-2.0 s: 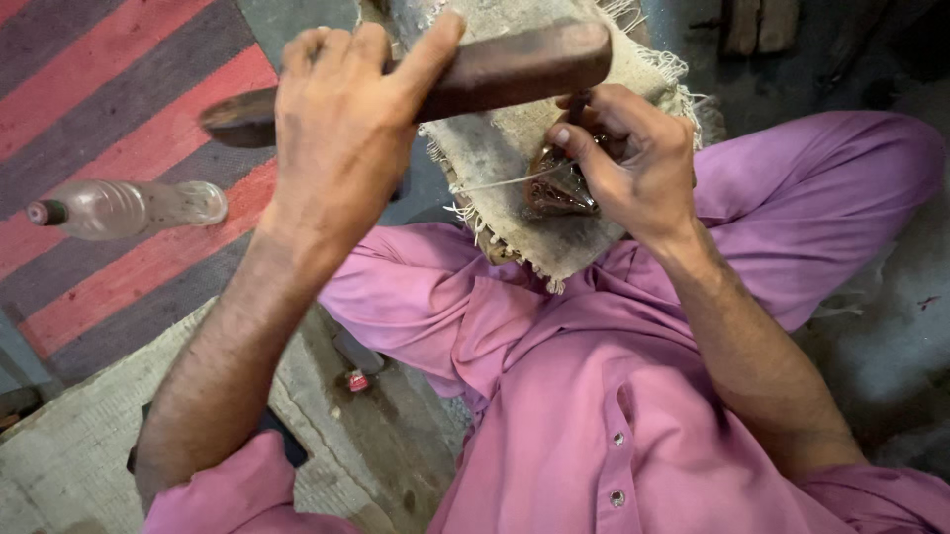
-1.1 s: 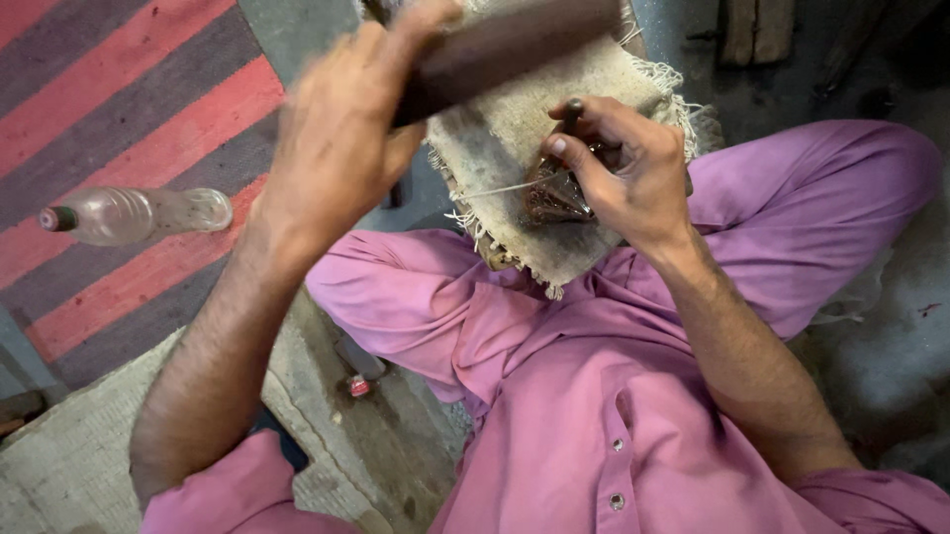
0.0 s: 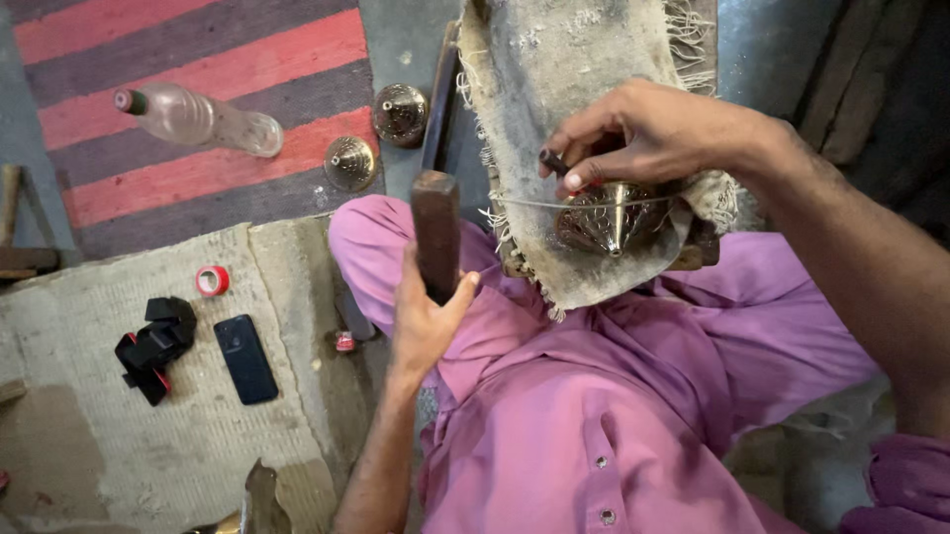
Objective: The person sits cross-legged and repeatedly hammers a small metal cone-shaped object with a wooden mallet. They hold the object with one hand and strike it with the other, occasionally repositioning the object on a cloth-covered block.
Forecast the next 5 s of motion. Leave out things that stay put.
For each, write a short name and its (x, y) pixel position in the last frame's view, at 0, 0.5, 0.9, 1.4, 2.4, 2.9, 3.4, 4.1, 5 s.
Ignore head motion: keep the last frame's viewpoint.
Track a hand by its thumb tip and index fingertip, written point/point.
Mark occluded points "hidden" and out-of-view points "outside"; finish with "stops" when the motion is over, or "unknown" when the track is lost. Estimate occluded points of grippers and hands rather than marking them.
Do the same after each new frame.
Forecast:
dark wooden mallet bar: (436, 245) (473, 209) (479, 185) (474, 186) (466, 178) (473, 177) (456, 167) (456, 189) (477, 155)
metal punch with red tape: (561, 169) (567, 166) (560, 163) (562, 162) (571, 163) (574, 161) (573, 158) (596, 152) (591, 156)
left hand: (471, 279)/(441, 246) (479, 240)/(454, 197) (471, 226)/(445, 160) (474, 228)/(448, 165) (473, 211)/(440, 149) (460, 215)/(442, 143) (474, 202)/(431, 142) (481, 229)/(444, 172) (480, 192)/(454, 127)
right hand: (567, 197)/(556, 181) (572, 186)/(552, 163) (569, 188)/(555, 160) (571, 190)/(562, 172) (579, 183)/(557, 168) (581, 177)/(555, 163) (576, 172)/(557, 159) (597, 169)/(591, 148) (596, 169)/(581, 139)

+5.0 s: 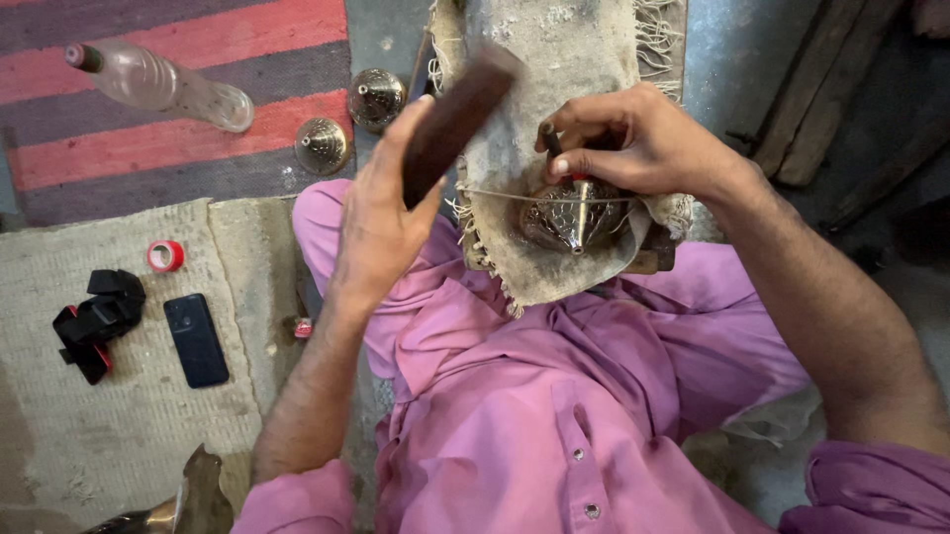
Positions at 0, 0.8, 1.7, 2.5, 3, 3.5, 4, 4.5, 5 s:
dark wooden mallet bar: (442, 141) (448, 146) (429, 122) (405, 123) (434, 145) (453, 142) (480, 145) (471, 142) (466, 111)
metal punch with red tape: (557, 153) (557, 151) (558, 150) (552, 152) (580, 152) stops
left hand: (444, 180)/(418, 109) (429, 190)/(427, 105) (439, 170)/(401, 91) (423, 184)/(426, 110) (448, 195)/(413, 125) (442, 190)/(427, 110) (446, 176)/(465, 95) (441, 167)/(460, 87) (456, 158)/(436, 65)
right hand: (561, 167)/(548, 136) (563, 169)/(547, 148) (563, 167)/(556, 156) (558, 169)/(544, 150) (578, 171)/(582, 148) (577, 176)/(570, 148) (574, 179)/(575, 158) (576, 173)/(565, 151) (576, 172)/(567, 154)

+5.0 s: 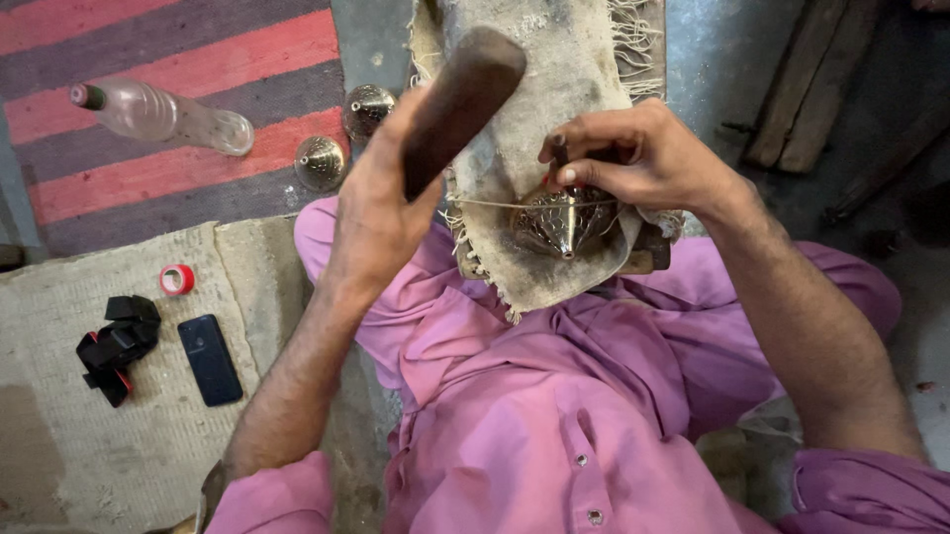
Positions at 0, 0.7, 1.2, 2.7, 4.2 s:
dark wooden mallet bar: (445, 126) (438, 152) (429, 175) (474, 339) (474, 339)
metal punch with red tape: (561, 159) (555, 157) (573, 141) (635, 216) (607, 217)
pierced brass cone: (566, 221) (566, 221) (566, 221) (350, 137) (366, 118)
pierced brass cone: (319, 163) (319, 163) (319, 163) hidden (402, 180)
left hand: (443, 171)/(413, 83) (410, 172)/(428, 111) (403, 212)/(407, 139) (333, 102)/(290, 89) (435, 191)/(361, 128)
right hand: (563, 177)/(553, 159) (561, 178)/(553, 148) (575, 146)/(588, 155) (629, 201)/(624, 176) (587, 209)/(599, 193)

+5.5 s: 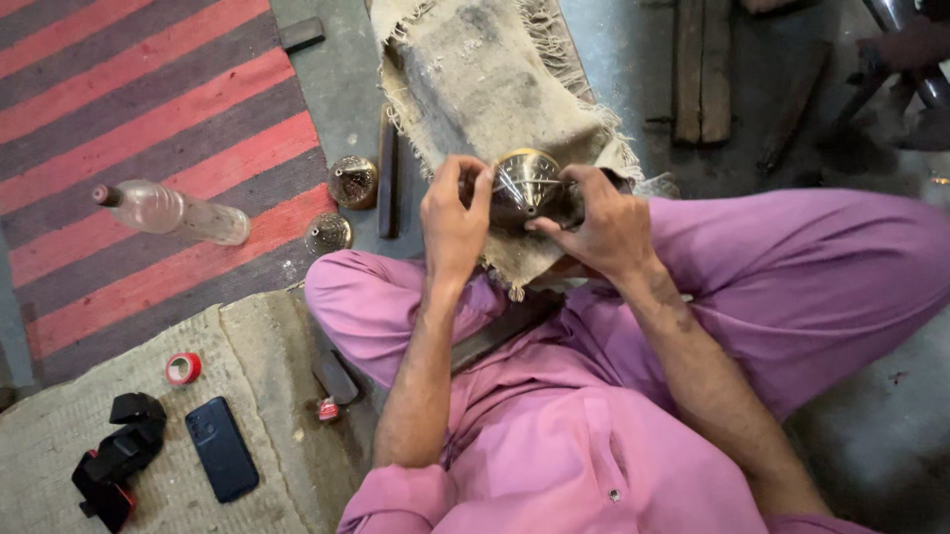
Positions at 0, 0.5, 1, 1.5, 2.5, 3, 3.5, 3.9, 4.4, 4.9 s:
dark wooden mallet bar: (502, 329) (502, 329) (502, 329) (501, 322) (388, 115) (381, 105) (399, 96) (381, 97) (409, 83) (386, 94)
metal punch with red tape: hidden (650, 214) (623, 165) (537, 134) (513, 144) stops
pierced brass cone: (525, 185) (526, 192) (526, 192) (526, 192) (517, 201) stops
left hand: (484, 170)/(477, 168) (506, 151)/(471, 114) (426, 245)/(428, 247) (514, 347)/(493, 322) (390, 153)/(405, 88) (378, 143)/(391, 80) (385, 120)/(426, 60) (387, 100)/(422, 63) (400, 127)/(420, 58) (390, 96)/(421, 64)
right hand: (527, 222)/(568, 167) (620, 190)/(630, 193) (622, 162)/(621, 148) (528, 140)/(533, 126) (507, 151)/(508, 131) (508, 147)/(513, 126) (507, 147)/(510, 125) (509, 146)/(509, 117) (511, 148)/(510, 125) (508, 147)/(505, 128)

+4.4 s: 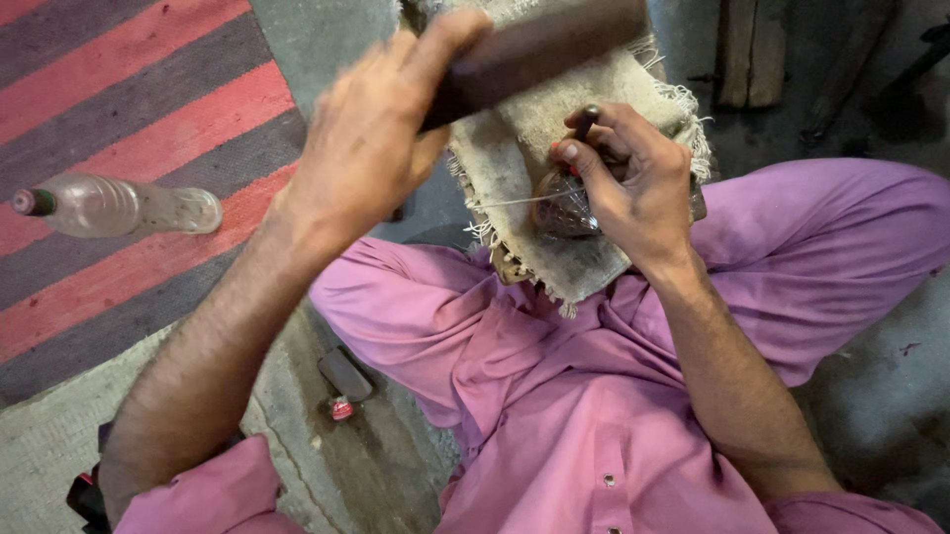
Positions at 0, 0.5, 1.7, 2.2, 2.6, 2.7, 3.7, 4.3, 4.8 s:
dark wooden mallet bar: (468, 77) (434, 93) (390, 85) (474, 65) (475, 68) (456, 72) (433, 75) (491, 49) (441, 53)
metal punch with red tape: (577, 138) (574, 142) (589, 128) (585, 131) (587, 130) (586, 127) (581, 130) (598, 129) (596, 122)
left hand: (438, 124)/(472, 33) (425, 81)/(473, 41) (405, 83)/(448, 35) (446, 118)/(474, 14) (442, 116)/(479, 21) (434, 103)/(487, 15) (416, 83)/(473, 31) (465, 113)/(489, 4) (420, 83)/(472, 7)
right hand: (573, 144)/(574, 116) (570, 145)/(568, 120) (576, 133)/(581, 110) (578, 136)/(581, 121) (578, 136)/(579, 119) (578, 137)/(578, 121) (578, 139)/(573, 115) (586, 137)/(586, 119) (585, 129)/(587, 111)

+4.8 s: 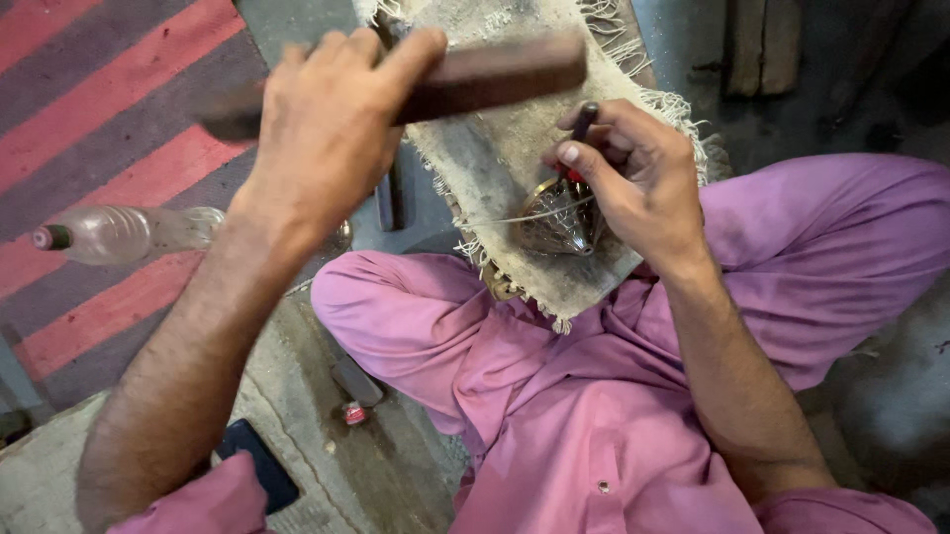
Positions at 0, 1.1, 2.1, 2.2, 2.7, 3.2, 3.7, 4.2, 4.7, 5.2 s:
dark wooden mallet bar: (404, 89) (453, 77) (402, 97) (442, 79) (470, 75) (439, 70) (471, 75) (537, 44) (543, 45) (514, 57)
metal punch with red tape: (577, 139) (573, 141) (573, 141) (592, 142) (589, 140) (615, 147) (606, 155) (602, 152) stops
left hand: (394, 111)/(437, 35) (451, 128)/(465, 18) (397, 91)/(453, 39) (413, 131)/(435, 27) (433, 131)/(482, 11) (396, 130)/(427, 33) (444, 123)/(483, 24) (493, 74)/(548, 2) (486, 100)/outside (492, 46)/(539, 18)
right hand: (566, 147)/(567, 128) (566, 153)/(562, 129) (565, 155)/(563, 133) (578, 148)/(577, 132) (575, 147)/(576, 135) (603, 144)/(607, 127) (592, 155)/(603, 141) (589, 154)/(597, 141) (589, 150)/(600, 137) (592, 147)/(600, 134)

